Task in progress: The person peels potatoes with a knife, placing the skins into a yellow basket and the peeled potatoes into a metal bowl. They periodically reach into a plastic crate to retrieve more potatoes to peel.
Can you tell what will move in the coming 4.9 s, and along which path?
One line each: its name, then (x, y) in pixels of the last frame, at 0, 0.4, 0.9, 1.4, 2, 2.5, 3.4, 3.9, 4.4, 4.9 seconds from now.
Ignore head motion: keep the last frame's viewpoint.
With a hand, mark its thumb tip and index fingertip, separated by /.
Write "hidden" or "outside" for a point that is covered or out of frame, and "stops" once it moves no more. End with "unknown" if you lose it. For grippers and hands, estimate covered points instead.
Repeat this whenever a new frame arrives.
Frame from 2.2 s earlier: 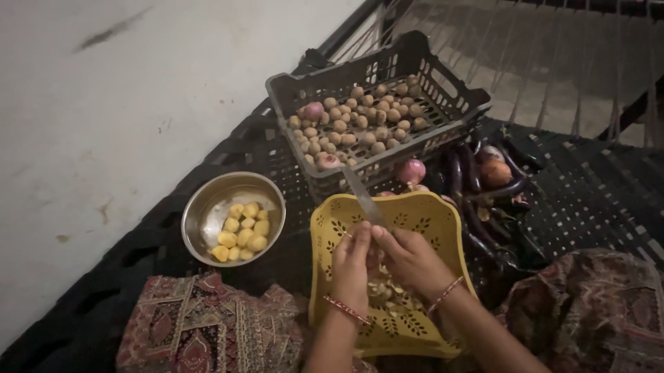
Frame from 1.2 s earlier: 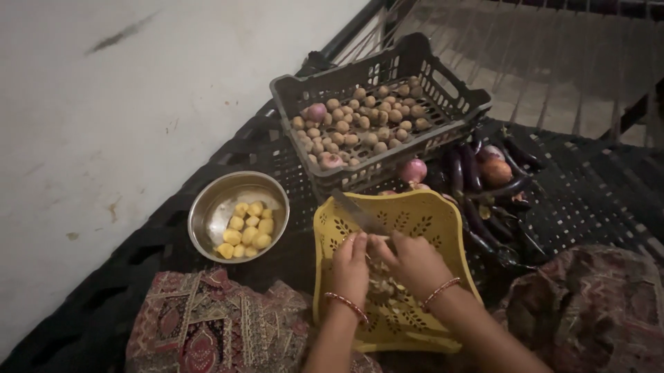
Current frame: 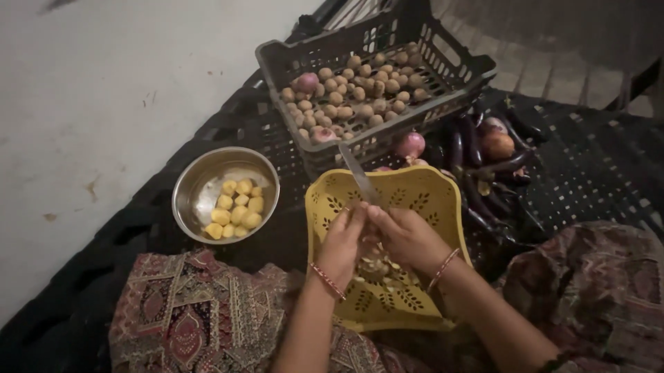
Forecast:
kitchen knife: (366, 188) (366, 188) (376, 188) (382, 187) (377, 189) (379, 186) (366, 183) (363, 187) (384, 190) (388, 196)
left hand: (360, 205)/(374, 207) (360, 204)/(365, 215) (340, 207)/(351, 211) (346, 202)/(359, 198) (364, 208)/(375, 205) (361, 210)/(371, 208) (362, 208)/(365, 203) (357, 209)/(355, 201) (347, 208)/(363, 202) (369, 219)/(369, 199)
right hand: (375, 209)/(362, 226) (372, 206)/(369, 231) (376, 214)/(381, 196) (374, 225)/(385, 212) (381, 211)/(381, 212) (375, 209)/(373, 227) (380, 202)/(385, 234) (373, 208)/(371, 228) (383, 222)/(389, 206) (382, 228)/(394, 207)

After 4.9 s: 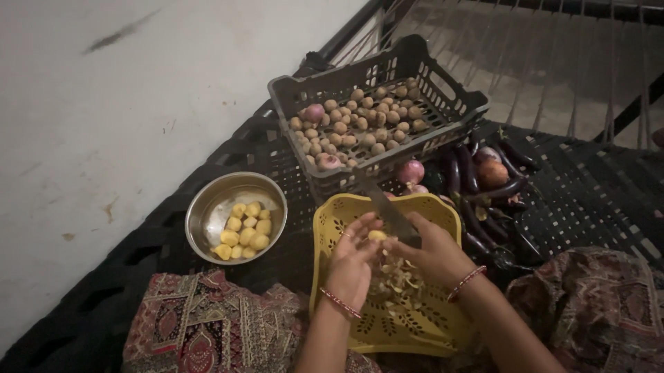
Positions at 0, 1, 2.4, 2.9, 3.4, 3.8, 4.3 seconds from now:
kitchen knife: (391, 216) (379, 214) (366, 218) (249, 209) (321, 133) (353, 117) (361, 120)
small potato: (377, 237) (377, 234) hidden (241, 217) hidden hidden hidden
pale pink onion: (329, 162) (329, 162) (329, 162) (329, 162) (329, 162) (437, 114) (391, 132)
left hand: (373, 238)/(373, 218) (368, 234)/(372, 223) (363, 235)/(362, 223) (238, 217)/(237, 210) (299, 151)/(306, 148) (354, 148)/(354, 142) (331, 120)/(330, 114)
right hand: (386, 246)/(397, 226) (384, 243)/(399, 241) (365, 244)/(370, 231) (249, 221)/(250, 203) (316, 150)/(327, 150) (353, 137)/(371, 135) (360, 138)/(372, 134)

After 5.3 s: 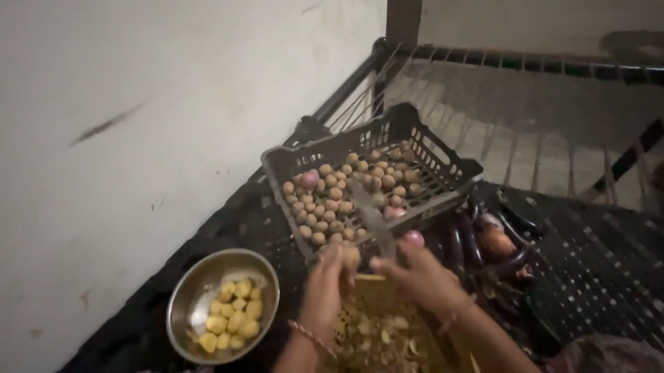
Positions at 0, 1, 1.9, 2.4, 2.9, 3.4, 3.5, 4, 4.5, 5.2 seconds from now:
kitchen knife: (377, 225) (362, 300) (375, 279) (363, 289) (356, 291) (358, 290) (354, 294) (358, 288) (348, 305) (352, 291)
small potato: (349, 256) hidden (377, 323) (365, 327) (366, 329) (366, 330) (366, 331) (366, 325) hidden hidden
left hand: (339, 247)/(356, 251) (355, 324)/(380, 316) (356, 319)/(388, 320) (346, 316)/(387, 314) (351, 313)/(376, 329) (342, 314)/(378, 340) (343, 316)/(371, 340) (346, 312)/(378, 327) (344, 316)/(371, 333) (349, 309)/(379, 321)
right hand: (378, 261)/(378, 255) (377, 334)/(382, 341) (384, 320)/(373, 325) (383, 317)/(369, 331) (371, 327)/(370, 325) (374, 331)/(370, 334) (373, 334)/(370, 334) (370, 326)/(371, 311) (362, 335)/(371, 321) (365, 323)/(364, 335)

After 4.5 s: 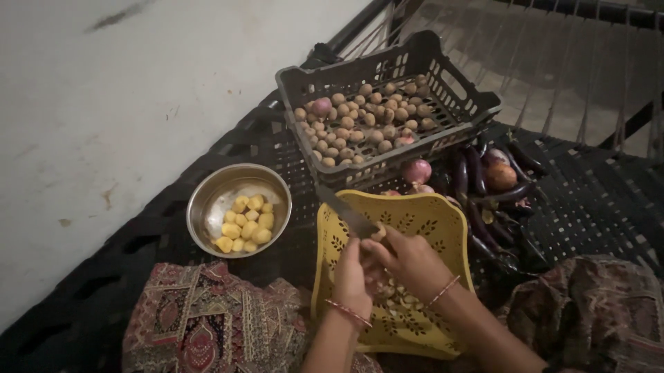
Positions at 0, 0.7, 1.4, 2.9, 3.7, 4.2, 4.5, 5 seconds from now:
kitchen knife: (356, 221) (361, 208) (372, 207) (391, 202) (382, 206) (394, 191) (390, 189) (398, 187)
small potato: hidden hidden hidden (386, 228) (383, 231) (390, 214) (386, 215) (395, 213)
left hand: (352, 230)/(376, 245) (359, 221)/(384, 235) (369, 218)/(377, 221) (369, 218)/(395, 227) (363, 219)/(384, 220) (377, 214)/(397, 211) (380, 216)/(391, 209) (393, 217)/(395, 198)
right hand: (368, 245)/(375, 237) (372, 234)/(369, 247) (387, 221)/(389, 252) (386, 235)/(387, 234) (385, 234)/(394, 242) (404, 215)/(396, 231) (391, 216)/(386, 219) (411, 204)/(415, 236)

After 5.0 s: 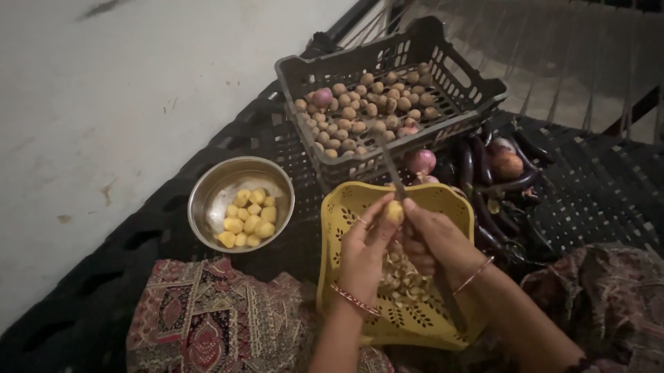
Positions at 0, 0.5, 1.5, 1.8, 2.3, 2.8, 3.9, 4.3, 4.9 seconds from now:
kitchen knife: (397, 184) (382, 191) (389, 196) (379, 201) (361, 201) (385, 198) (377, 212) (359, 215) (366, 211)
small potato: (394, 211) (384, 218) (387, 223) (382, 226) (360, 223) (370, 221) (361, 239) stops
left hand: (393, 215)/(394, 196) (377, 220)/(385, 212) (366, 217)/(386, 223) (364, 222)/(382, 225) (347, 222)/(356, 217) (356, 222)/(366, 213) (345, 224)/(361, 225) (353, 229)/(365, 226) (350, 225)/(361, 218)
right hand: (410, 201)/(415, 234) (393, 216)/(389, 235) (384, 233)/(394, 223) (381, 237)/(397, 240) (384, 219)/(386, 219) (384, 229)/(396, 220) (374, 247)/(385, 229) (369, 241)/(377, 244) (366, 244)/(372, 239)

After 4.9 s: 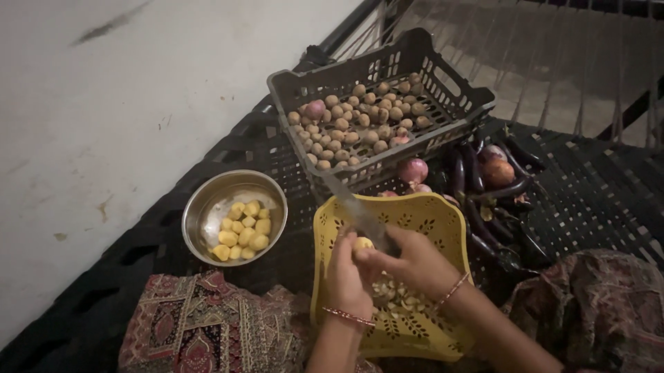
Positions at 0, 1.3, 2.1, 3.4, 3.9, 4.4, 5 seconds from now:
kitchen knife: (363, 218) (367, 206) (365, 211) (380, 207) (379, 203) (362, 207) (373, 208)
small potato: (362, 247) (368, 228) hidden (375, 233) (374, 231) (366, 229) (358, 226)
left hand: (348, 232)/(359, 225) (366, 230)/(369, 221) (364, 225)/(369, 220) (357, 224)/(373, 239) (356, 226)/(373, 233) (358, 230)/(368, 227) (344, 228)/(354, 220)
right hand: (363, 251)/(370, 246) (383, 230)/(386, 240) (378, 227)/(375, 249) (380, 240)/(385, 242) (365, 240)/(383, 235) (369, 237)/(384, 241) (383, 247)/(389, 216)

